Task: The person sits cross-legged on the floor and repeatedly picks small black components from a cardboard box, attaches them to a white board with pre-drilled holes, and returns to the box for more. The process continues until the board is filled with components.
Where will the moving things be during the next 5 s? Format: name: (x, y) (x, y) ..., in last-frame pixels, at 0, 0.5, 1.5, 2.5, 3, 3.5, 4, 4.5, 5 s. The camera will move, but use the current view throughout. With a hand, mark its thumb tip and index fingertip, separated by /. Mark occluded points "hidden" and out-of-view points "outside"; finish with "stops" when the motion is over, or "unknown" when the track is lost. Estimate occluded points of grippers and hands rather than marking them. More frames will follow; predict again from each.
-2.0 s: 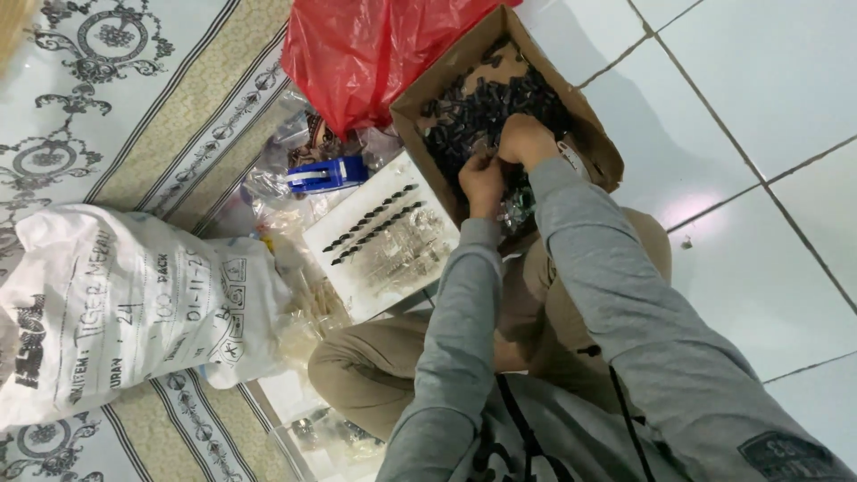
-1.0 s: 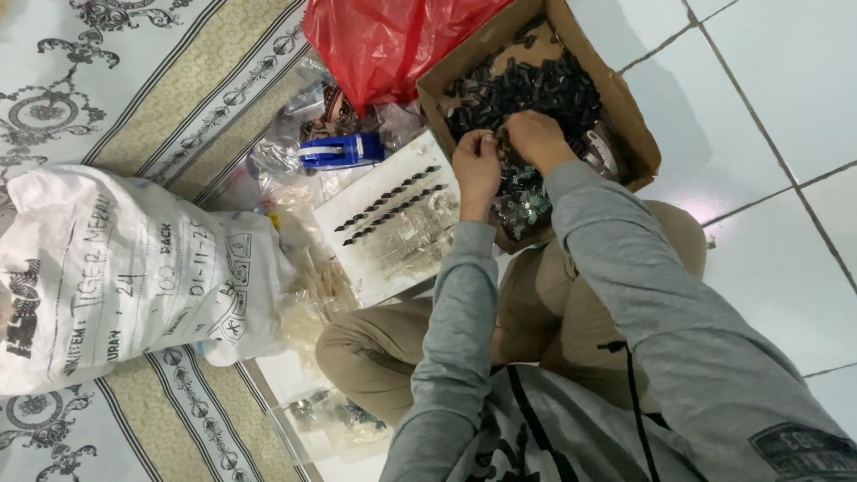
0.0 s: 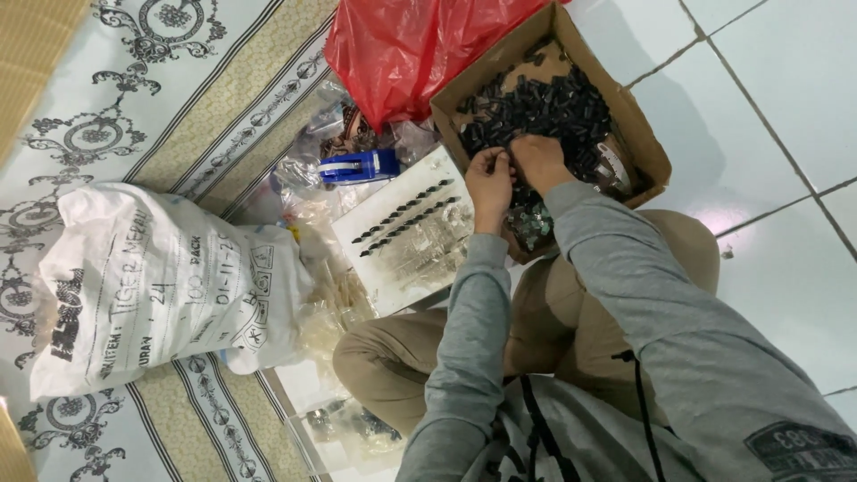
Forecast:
small black component: hidden hidden hidden hidden (462, 222) (450, 240) (454, 238) (457, 247) (455, 239)
left hand: (501, 155)/(503, 152) (504, 160)/(503, 156) (537, 195)/(507, 167) (530, 178)/(531, 164) (462, 219)/(465, 210) (455, 240)/(456, 230) stops
right hand: (524, 150)/(524, 161) (526, 147)/(528, 164) (519, 142)/(521, 147) (500, 121)/(510, 122) (479, 183)/(473, 176) (461, 235)/(455, 229) (464, 232)/(460, 225) (467, 242)/(462, 239) (468, 236)/(461, 228)

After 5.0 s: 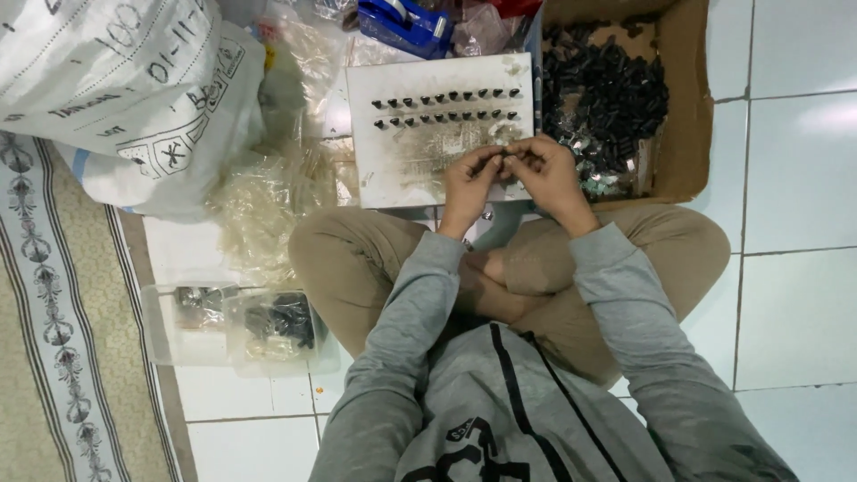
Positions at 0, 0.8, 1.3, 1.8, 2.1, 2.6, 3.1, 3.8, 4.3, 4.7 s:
small black component: (505, 154) (508, 130) (511, 138) stops
small black component: hidden hidden hidden hidden hidden hidden hidden hidden (577, 164) (553, 165)
left hand: (497, 155)/(502, 145) (504, 166)/(501, 129) (515, 168)/(519, 140) (597, 151)/(596, 142) (591, 142)/(584, 143) (570, 170)/(562, 174) (566, 182)/(564, 188) (604, 155)/(594, 161) (584, 162)/(584, 160) (559, 172)/(558, 164)
right hand: (510, 159)/(507, 148) (512, 137)/(507, 127) (555, 127)/(554, 111) (625, 132)/(621, 124) (610, 131)/(602, 128) (595, 130)/(587, 124) (567, 123)/(564, 116) (573, 103)/(573, 104) (591, 111)/(594, 108) (597, 107)/(597, 102)

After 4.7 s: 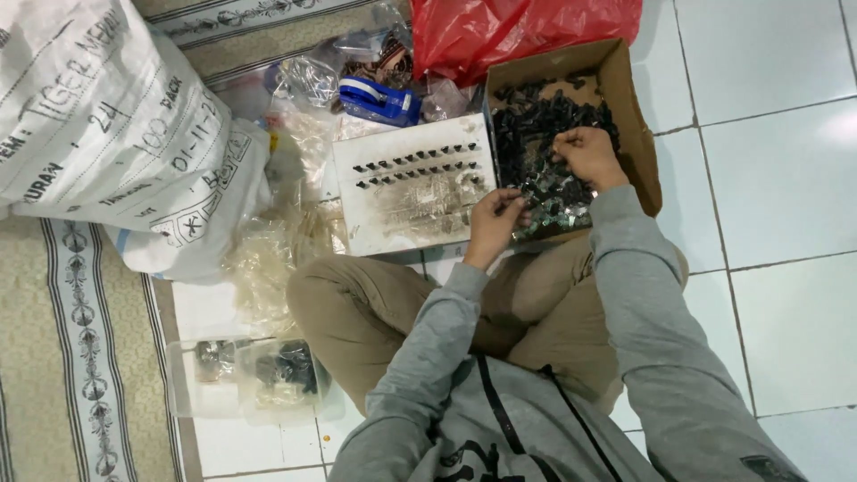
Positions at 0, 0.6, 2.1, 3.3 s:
small black component: (518, 197) (458, 216) (463, 217) (462, 177)
left hand: (524, 202)/(523, 195) (453, 219)/(455, 208) (457, 220)/(463, 210) (467, 219)/(455, 186)
right hand: (555, 145)/(556, 141) (467, 219)/(465, 216) (467, 219)/(464, 211) (467, 187)/(467, 183)

